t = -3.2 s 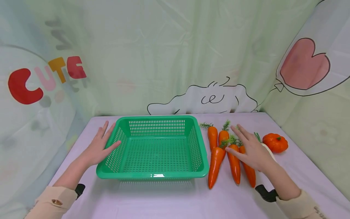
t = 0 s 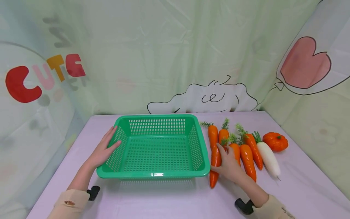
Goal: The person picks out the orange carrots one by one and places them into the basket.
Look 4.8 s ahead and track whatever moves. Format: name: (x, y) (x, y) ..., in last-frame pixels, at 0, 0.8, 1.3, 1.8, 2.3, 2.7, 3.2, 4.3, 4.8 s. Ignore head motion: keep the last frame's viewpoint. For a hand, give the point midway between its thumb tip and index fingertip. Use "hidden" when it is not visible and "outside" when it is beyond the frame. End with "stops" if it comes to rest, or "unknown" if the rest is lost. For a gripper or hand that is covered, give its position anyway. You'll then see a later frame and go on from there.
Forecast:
orange carrot with green top: (215, 164) (219, 162) (222, 154) (222, 146) (218, 142) (211, 138) (204, 132) (180, 123) (166, 125)
right hand: (220, 154) (224, 152) (227, 143) (227, 135) (223, 131) (216, 127) (208, 121) (184, 112) (169, 115)

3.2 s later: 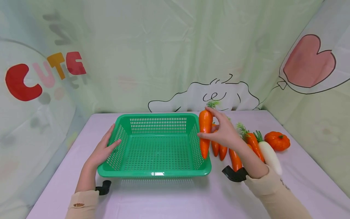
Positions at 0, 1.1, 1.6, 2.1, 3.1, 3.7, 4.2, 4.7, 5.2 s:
orange carrot with green top: (205, 131) (181, 122) (167, 124) (155, 128) (142, 138) (139, 145) (141, 149) (141, 151) (141, 152)
right hand: (210, 120) (185, 111) (170, 114) (158, 120) (145, 130) (143, 138) (144, 142) stops

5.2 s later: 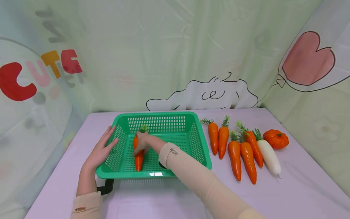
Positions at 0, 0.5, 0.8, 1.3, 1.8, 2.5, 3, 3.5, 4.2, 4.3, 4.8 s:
right hand: (142, 144) (139, 140) (139, 139) (141, 137) (145, 134) (157, 128) (167, 127) (178, 127) (198, 123) (201, 122) (213, 120)

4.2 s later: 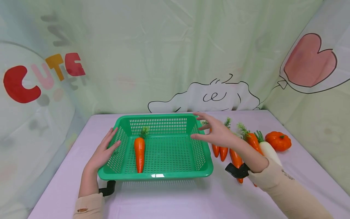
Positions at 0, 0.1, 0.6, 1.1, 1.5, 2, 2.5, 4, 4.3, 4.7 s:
orange carrot with green top: (215, 146) (215, 146) (215, 146) (215, 146) (215, 146) (215, 146) (215, 146) (212, 137) stops
right hand: (200, 124) (203, 123) (214, 121) (220, 119) (221, 121) (220, 124) (218, 126) (217, 129) stops

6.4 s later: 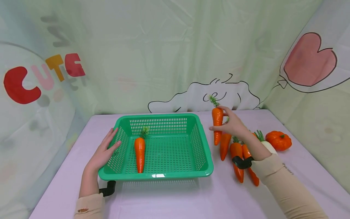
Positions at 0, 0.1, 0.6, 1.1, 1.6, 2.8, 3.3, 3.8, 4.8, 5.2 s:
orange carrot with green top: (217, 125) (216, 124) (210, 124) (203, 123) (193, 122) (170, 127) (165, 130) (159, 134) (154, 143) (153, 146)
right hand: (222, 116) (221, 116) (215, 115) (206, 114) (196, 114) (174, 120) (167, 123) (162, 128) (157, 137) (156, 139)

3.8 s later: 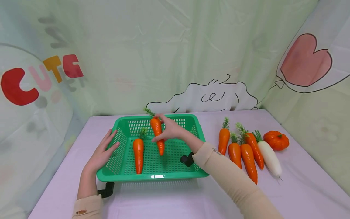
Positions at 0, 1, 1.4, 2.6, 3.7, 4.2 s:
orange carrot with green top: (158, 134) (153, 144) (152, 146) (150, 151) stops
right hand: (161, 128) (156, 138) (155, 140) (153, 144) (154, 132) (158, 126)

